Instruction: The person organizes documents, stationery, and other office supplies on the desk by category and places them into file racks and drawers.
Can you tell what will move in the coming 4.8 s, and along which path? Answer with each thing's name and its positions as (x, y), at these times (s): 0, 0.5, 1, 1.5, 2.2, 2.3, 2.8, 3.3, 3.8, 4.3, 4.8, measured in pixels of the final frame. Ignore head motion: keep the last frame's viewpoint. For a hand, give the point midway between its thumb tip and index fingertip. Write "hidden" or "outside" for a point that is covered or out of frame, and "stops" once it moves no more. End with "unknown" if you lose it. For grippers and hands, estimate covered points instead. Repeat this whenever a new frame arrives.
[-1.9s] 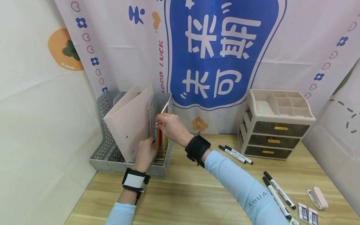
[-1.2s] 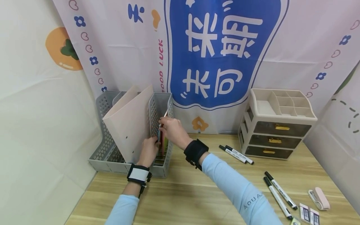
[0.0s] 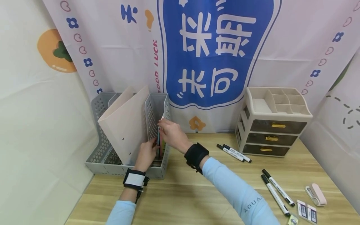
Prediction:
translucent drawer with gold handle: (278, 127) (278, 127) (278, 127) (278, 127) (278, 127) (278, 127) (278, 127) (277, 125) (279, 131) (285, 139) (287, 140)
left hand: (153, 142) (150, 144) (158, 159) (182, 177) (224, 146) (230, 139) (250, 116) stops
right hand: (154, 128) (175, 129) (213, 139) (236, 160) (256, 148) (259, 145) (274, 127) (275, 122) (278, 129) (288, 146) (299, 153)

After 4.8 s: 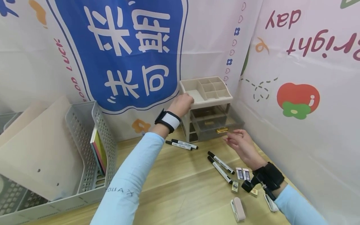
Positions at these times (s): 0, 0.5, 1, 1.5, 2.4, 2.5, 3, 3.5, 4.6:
white eraser with dark blue sleeve: (247, 174) (247, 174) (247, 174) (248, 173) (244, 163) (243, 159) (232, 136) (211, 122) (198, 133)
right hand: (226, 133) (236, 165) (240, 174) (240, 174) (236, 159) (236, 156) (225, 133) (205, 119) (196, 128)

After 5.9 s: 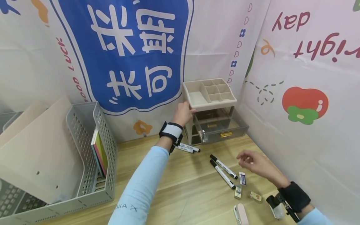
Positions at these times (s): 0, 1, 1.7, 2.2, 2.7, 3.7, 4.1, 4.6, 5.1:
white eraser with dark blue sleeve: (242, 178) (242, 178) (243, 179) (244, 156) (236, 142) (212, 125) (210, 131) (207, 136) (209, 136)
right hand: (233, 161) (237, 178) (237, 177) (236, 152) (230, 139) (207, 123) (204, 128) (204, 132) (211, 124)

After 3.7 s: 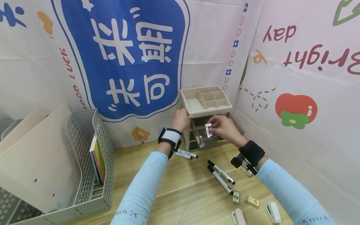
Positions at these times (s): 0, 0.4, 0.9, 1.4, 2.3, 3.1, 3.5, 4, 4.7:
white eraser with dark blue sleeve: (209, 130) (207, 136) (204, 140) stops
yellow eraser: (253, 201) (253, 201) (253, 201) (253, 201) (250, 199) (248, 202) (250, 195) (239, 158) (221, 131)
right hand: (204, 128) (202, 133) (201, 137) (208, 129) (243, 199) (242, 202) (242, 194) (231, 158) (214, 129)

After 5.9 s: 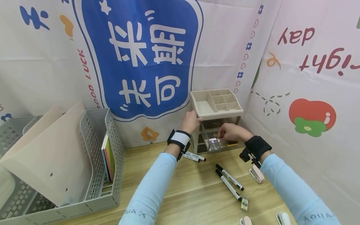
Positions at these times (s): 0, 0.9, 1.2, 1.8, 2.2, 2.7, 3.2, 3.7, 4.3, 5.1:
small green-printed eraser: (245, 204) (245, 204) (245, 204) (244, 202) (245, 204) (245, 202) (241, 186) (242, 152) (235, 130) (226, 137)
right hand: (215, 140) (237, 156) (238, 184) (237, 202) (237, 203) (238, 200) (234, 182) (236, 151) (231, 128) (221, 136)

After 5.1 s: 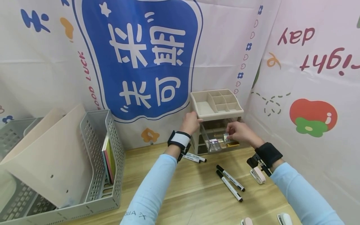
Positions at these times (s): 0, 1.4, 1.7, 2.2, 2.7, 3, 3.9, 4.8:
translucent drawer with gold handle: (224, 138) (224, 138) (229, 138) (226, 136) (222, 130) (221, 127) (221, 124) (221, 124)
translucent drawer with gold handle: (218, 136) (218, 136) (218, 136) (218, 136) (218, 136) (218, 136) (220, 136) (223, 143)
right hand: (222, 136) (238, 146) (233, 143) (230, 140) (225, 131) (221, 126) (223, 131) (221, 144)

